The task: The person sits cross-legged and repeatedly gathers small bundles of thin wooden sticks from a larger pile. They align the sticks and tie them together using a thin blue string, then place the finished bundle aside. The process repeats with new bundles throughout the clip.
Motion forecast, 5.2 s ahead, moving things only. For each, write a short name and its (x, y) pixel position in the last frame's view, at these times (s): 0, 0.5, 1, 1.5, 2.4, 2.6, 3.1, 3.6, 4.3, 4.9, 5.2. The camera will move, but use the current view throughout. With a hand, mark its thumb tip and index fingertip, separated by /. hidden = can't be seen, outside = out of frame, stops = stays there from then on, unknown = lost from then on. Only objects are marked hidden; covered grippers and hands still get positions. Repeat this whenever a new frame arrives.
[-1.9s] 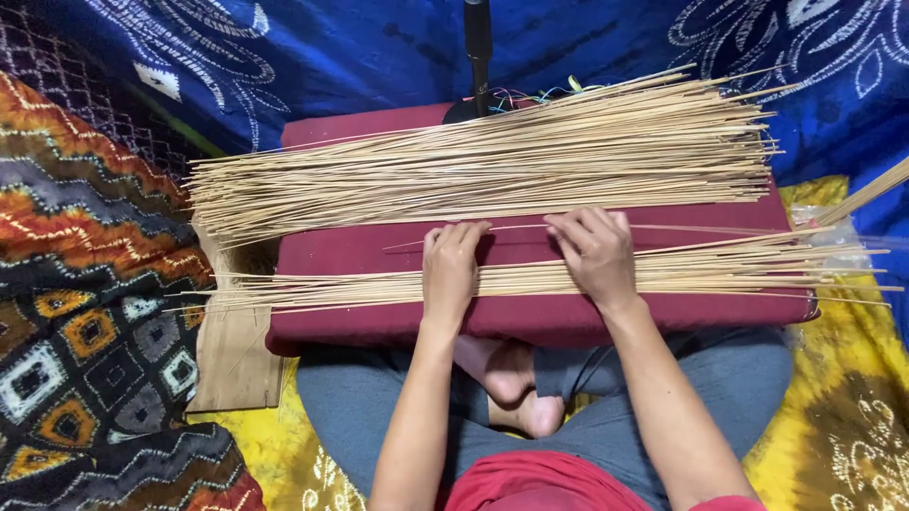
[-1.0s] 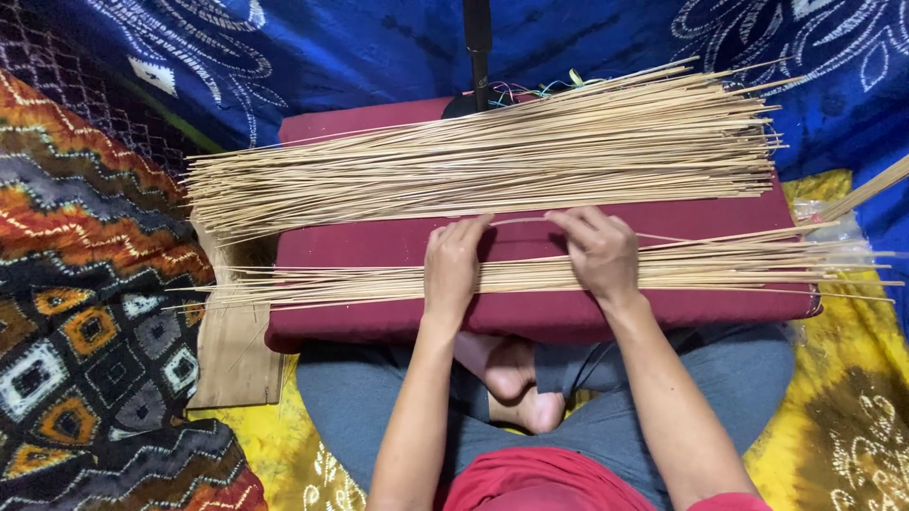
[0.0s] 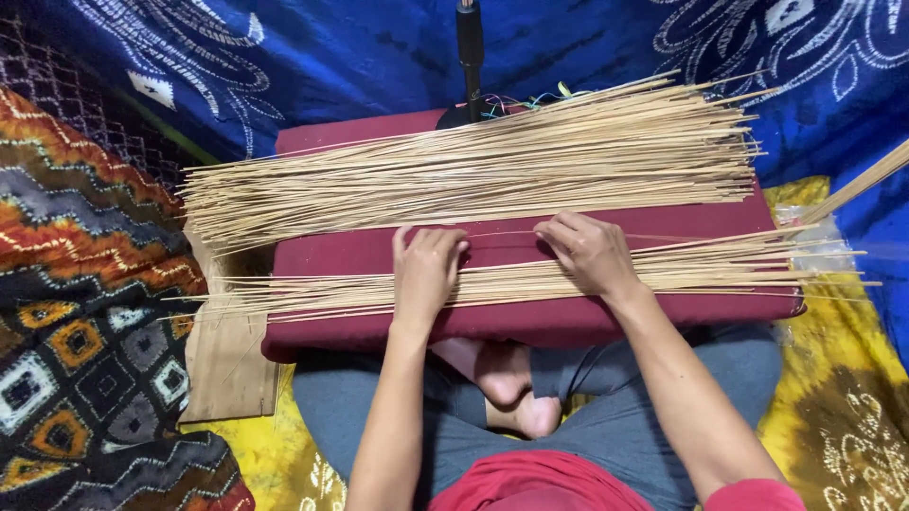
single thin wooden stick: (582, 233) (575, 236) (569, 234) (544, 237) (536, 229) (526, 235) (520, 231) (501, 233) (475, 238) (441, 248) (429, 253)
left hand: (461, 246)/(468, 236) (466, 243)/(479, 239) (472, 245)/(484, 242) (488, 249)/(506, 244) (470, 234)/(474, 237) (491, 239)/(492, 237) (484, 233)/(484, 231) (481, 234)/(484, 238) (495, 238)/(498, 234) (501, 244)/(502, 241) (483, 240)/(487, 242)

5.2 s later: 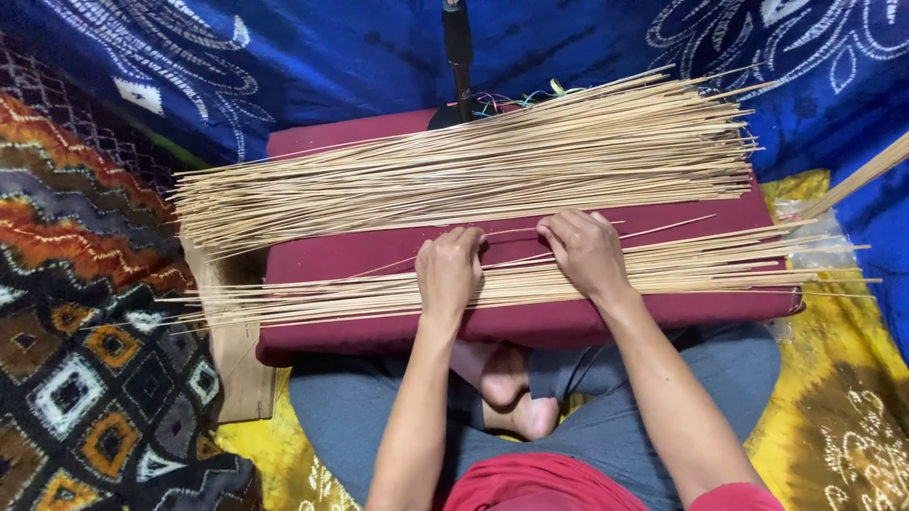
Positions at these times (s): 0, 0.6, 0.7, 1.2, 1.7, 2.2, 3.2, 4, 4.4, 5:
single thin wooden stick: (426, 254) (410, 256) (404, 249) (508, 235) hidden hidden hidden hidden hidden hidden
small bundle of thin wooden sticks: (511, 284) (511, 284) (511, 284) (511, 284) (517, 290) (514, 307) (606, 71) (531, 111) (528, 104) (542, 105)
left hand: (480, 240)/(484, 242) (486, 243)/(489, 241) (480, 238)/(483, 231) (470, 246)/(469, 240) (500, 311)/(481, 281) (502, 321)/(478, 309) (541, 288)/(535, 259) (537, 263)/(522, 224) (524, 246)/(514, 247) (528, 252)/(516, 260)
right hand: (541, 232)/(540, 231) (539, 231)/(540, 232) (546, 221)/(549, 223) (665, 217)/(658, 212) (611, 293)/(621, 269) (602, 307)/(623, 284) (627, 172)/(658, 187) (478, 200)/(497, 228) (475, 192)/(485, 217) (479, 204)/(503, 238)

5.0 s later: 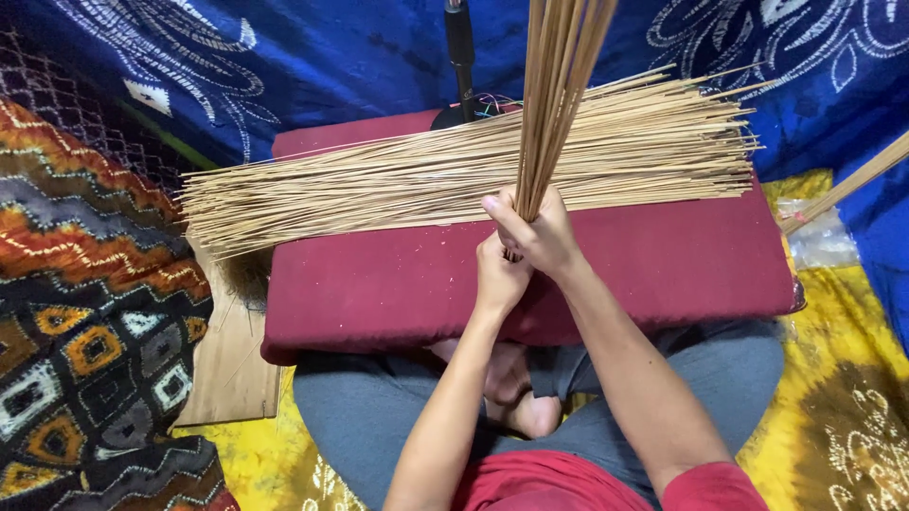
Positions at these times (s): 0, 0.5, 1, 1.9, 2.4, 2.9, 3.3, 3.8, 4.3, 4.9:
small bundle of thin wooden sticks: (550, 99) (539, 111) (539, 98) (336, 158) (438, 280) (444, 279) (448, 284) (453, 280) stops
left hand: (534, 248)/(522, 256) (541, 243)/(528, 249) (531, 240)/(529, 256) (562, 331)/(563, 324) (503, 283)/(488, 274) (504, 283)/(476, 273) (512, 283)/(497, 277) (505, 285)/(512, 263) (508, 291)/(513, 271) (500, 301)/(495, 261)
right hand: (486, 198)/(510, 233) (482, 182)/(492, 213) (478, 175)/(506, 224) (551, 251)/(566, 262) (575, 290)/(586, 268) (759, 193)/(689, 195) (612, 261)/(606, 230) (586, 278)/(580, 261) (594, 282)/(585, 257) (599, 288)/(597, 258)

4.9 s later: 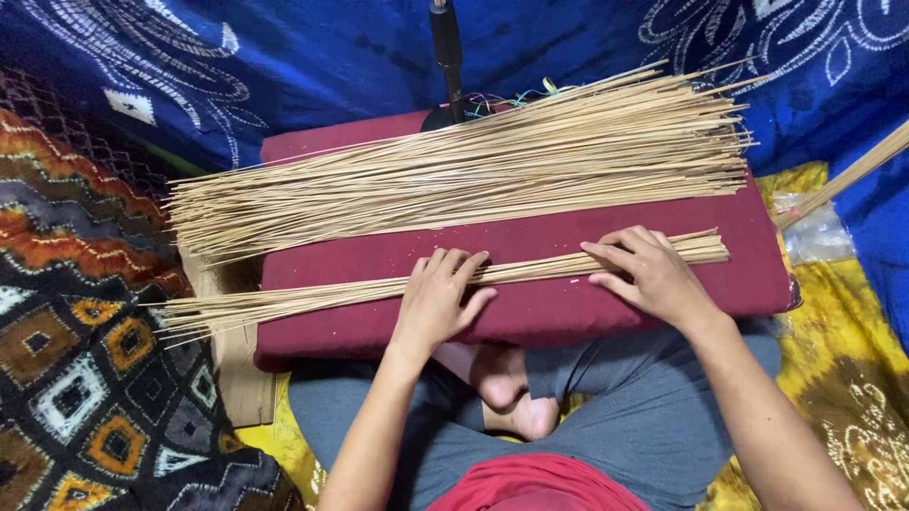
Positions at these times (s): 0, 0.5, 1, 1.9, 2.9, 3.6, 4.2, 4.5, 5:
thin blue string: hidden (530, 104) (535, 31) (610, 314) (616, 324) (682, 284) (626, 284) (629, 302) (624, 305)
left hand: (493, 296)/(487, 257) (498, 281)/(486, 263) (477, 274)/(470, 259) (530, 315)/(538, 315) (607, 326)/(614, 319) (597, 291)/(591, 251) (596, 290)/(580, 273) (595, 286)/(581, 277) (604, 294)/(589, 269)
right hand: (592, 281)/(589, 251) (550, 106)/(543, 92) (563, 30)/(555, 26) (625, 276)/(610, 273) (651, 291)/(641, 285) (675, 249)/(669, 250) (612, 254)/(621, 262) (614, 252)/(619, 258) (612, 250)/(617, 252)

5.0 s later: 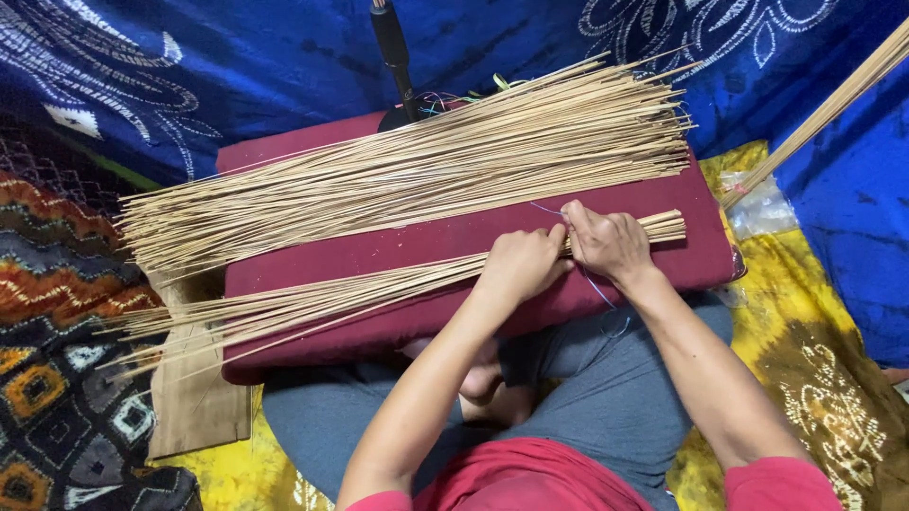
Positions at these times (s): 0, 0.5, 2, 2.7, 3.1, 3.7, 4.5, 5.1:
thin blue string: (587, 275) (666, 263) (606, 287) (581, 282) (569, 254) (575, 258) (560, 275) (569, 264)
left hand: (568, 268)/(552, 245) (545, 253)/(548, 251) (562, 251)/(542, 239) (564, 250)/(573, 222) (554, 250)/(569, 226) (557, 290)/(575, 261) (547, 264)/(575, 243) (560, 276)/(573, 253)
right hand: (571, 224)/(576, 226) (676, 180)/(668, 187) (575, 226)/(568, 216) (567, 242)/(565, 233) (567, 265)/(554, 260) (585, 217)/(580, 220) (579, 307)/(570, 299) (590, 245)/(574, 238)

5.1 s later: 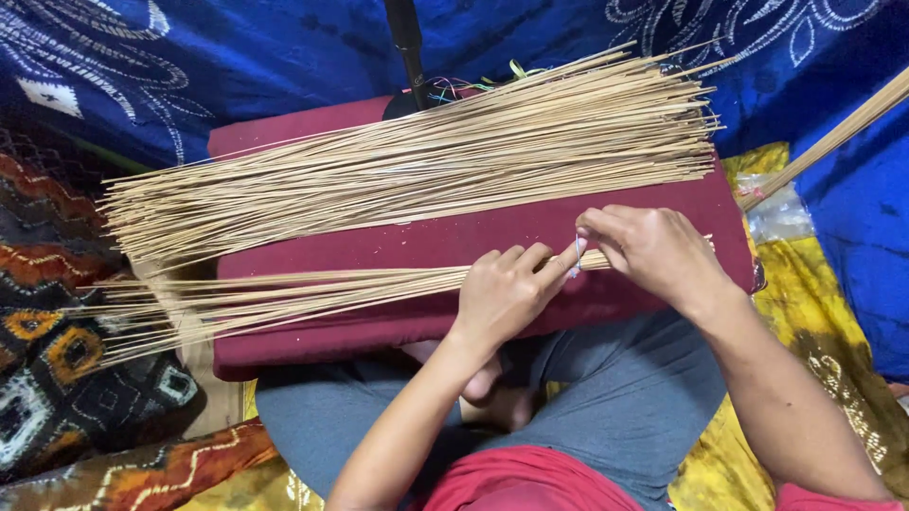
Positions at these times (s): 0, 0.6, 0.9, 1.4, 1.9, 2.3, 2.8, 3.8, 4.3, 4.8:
small bundle of thin wooden sticks: (409, 282) (407, 284) (410, 284) (428, 269) (419, 284) (409, 264) (406, 302) (406, 292) (393, 269) (396, 267)
thin blue string: (577, 260) (574, 260) (576, 260) (574, 269) (564, 286) (558, 246) (557, 307) (552, 302) (550, 258) (549, 279)
left hand: (567, 272)/(582, 248) (563, 267)/(565, 265) (564, 268)/(562, 273) (559, 271)/(558, 278) (554, 289)/(552, 295) (542, 250)/(546, 255) (544, 310)/(543, 316) (538, 307)/(539, 311) (541, 263)/(542, 261) (539, 282)/(540, 283)
right hand: (599, 240)/(583, 232) (589, 232)/(582, 228) (593, 230)/(581, 225) (560, 237)/(549, 246) (593, 261)/(576, 261) (553, 275)/(544, 280) (571, 273)/(554, 276) (550, 287)/(552, 303) (553, 273)/(550, 280) (584, 251)/(578, 262)

